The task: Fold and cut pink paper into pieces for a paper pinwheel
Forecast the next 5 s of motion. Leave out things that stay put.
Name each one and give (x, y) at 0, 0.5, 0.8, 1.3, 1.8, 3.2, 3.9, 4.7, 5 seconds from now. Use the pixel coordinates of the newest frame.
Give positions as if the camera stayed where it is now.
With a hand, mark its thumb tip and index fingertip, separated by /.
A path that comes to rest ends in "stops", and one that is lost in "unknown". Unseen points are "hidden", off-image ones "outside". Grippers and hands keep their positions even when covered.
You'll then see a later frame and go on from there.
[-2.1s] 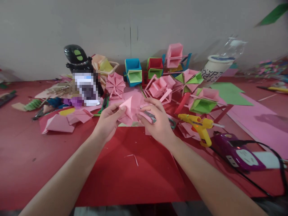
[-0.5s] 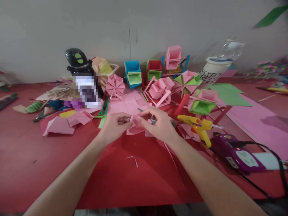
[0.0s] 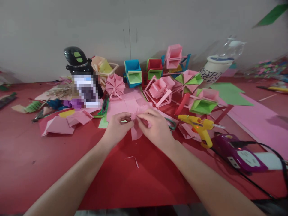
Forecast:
small folded pink paper piece: (136, 126) (138, 124) (135, 119) (137, 116) (137, 121) (136, 123) (135, 112) (133, 118) (130, 118)
left hand: (135, 122)/(136, 121) (136, 117)/(134, 119) (134, 114)/(134, 118) (131, 112)/(131, 114) (130, 114)/(127, 118) (133, 120)/(119, 125) (120, 107)/(126, 107) (130, 115)/(129, 113) (128, 110)/(129, 111)
right hand: (140, 119)/(136, 120) (140, 120)/(136, 121) (138, 122)/(134, 120) (142, 111)/(141, 112) (140, 114)/(149, 122) (138, 120)/(147, 126) (142, 116)/(139, 115) (141, 119)/(133, 112) (139, 119)/(133, 115)

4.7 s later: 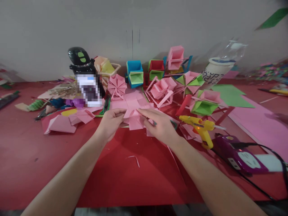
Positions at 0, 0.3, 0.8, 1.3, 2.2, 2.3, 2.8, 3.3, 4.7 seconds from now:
small folded pink paper piece: (135, 118) (132, 118) (136, 121) (138, 123) (139, 126) (139, 126) (139, 127) (138, 122) (139, 124)
left hand: (132, 115)/(131, 113) (130, 110)/(131, 111) (133, 116)/(135, 115) (134, 119)/(135, 115) (135, 123)/(137, 117) (135, 122)/(137, 117) (140, 125)/(140, 118) (136, 122)/(136, 115) (142, 121)/(139, 117)
right hand: (143, 119)/(135, 112) (141, 119)/(135, 115) (136, 124)/(135, 114) (138, 122)/(138, 119) (136, 125)/(137, 126) (136, 125)/(137, 126) (138, 125)/(138, 125) (140, 117)/(142, 114) (142, 115)/(144, 121)

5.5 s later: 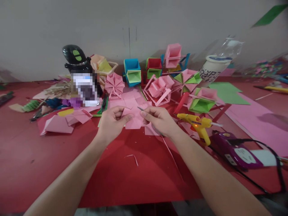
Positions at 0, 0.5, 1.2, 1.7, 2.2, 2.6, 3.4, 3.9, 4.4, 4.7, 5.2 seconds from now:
right hand: (140, 113)/(144, 121) (138, 113)/(143, 122) (139, 111)/(144, 119) (135, 116)/(138, 121) (137, 115)/(136, 116) (138, 117)/(133, 110) (136, 118)/(138, 112) (139, 117)/(134, 119) (140, 117)/(135, 114) (142, 116)/(135, 116) (141, 119)/(132, 117)

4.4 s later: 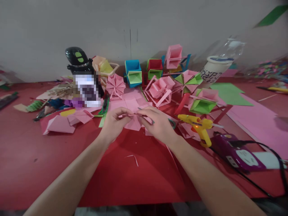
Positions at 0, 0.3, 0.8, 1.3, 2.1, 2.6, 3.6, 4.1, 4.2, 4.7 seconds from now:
left hand: (132, 117)/(133, 115) (133, 118)/(132, 116) (133, 116)/(131, 112) (135, 118)/(131, 114) (134, 117)/(129, 112) (135, 118)/(128, 109) (134, 116)/(130, 114) (133, 116)/(134, 110) (133, 117)/(133, 110) (130, 127)/(133, 130)
right hand: (140, 117)/(135, 114) (142, 116)/(136, 117) (142, 119)/(133, 117) (136, 117)/(140, 114) (136, 116)/(139, 116) (137, 115)/(142, 120) (134, 119)/(142, 121) (136, 118)/(142, 125) (137, 118)/(140, 123) (142, 127)/(136, 129)

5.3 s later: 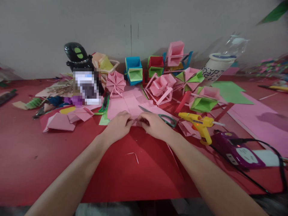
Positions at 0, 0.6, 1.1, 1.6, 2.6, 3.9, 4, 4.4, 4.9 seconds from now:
small folded pink paper piece: (136, 122) (136, 121) (138, 123) (139, 123) (142, 124) (140, 114) (140, 115) (141, 115) (145, 117)
left hand: (131, 120)/(132, 125) (129, 122)/(131, 121) (129, 123)/(133, 126) (130, 137)/(134, 132) (131, 126)/(133, 127) (131, 115)/(132, 115) (132, 117)/(134, 117) (133, 116)/(135, 118) (137, 118)/(139, 119)
right hand: (140, 123)/(138, 125) (145, 123)/(139, 123) (143, 128)/(141, 132) (141, 133)/(137, 131) (152, 130)/(139, 126) (140, 118)/(147, 127) (139, 119)/(147, 129) (143, 118)/(148, 127) (144, 118)/(151, 123)

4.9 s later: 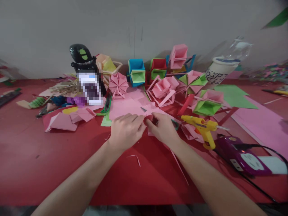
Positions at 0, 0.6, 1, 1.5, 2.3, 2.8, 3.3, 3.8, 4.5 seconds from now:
small folded pink paper piece: (148, 119) (148, 120) (149, 129) (141, 123) (142, 114) (145, 116) (145, 117) (146, 114) (141, 117)
left hand: (139, 120)/(141, 121) (144, 130)/(151, 113) (142, 134)/(154, 121) (141, 130)/(146, 115) (143, 121)/(137, 109) (144, 118)/(141, 110) (144, 120)/(143, 114) (143, 118)/(142, 112) (138, 111)/(143, 115)
right hand: (147, 120)/(153, 126) (151, 124)/(145, 121) (150, 127)/(146, 127) (145, 122)/(150, 114) (149, 117)/(147, 114) (146, 117)/(149, 122) (144, 119)/(144, 123) (146, 117)/(152, 113) (142, 124)/(138, 113)

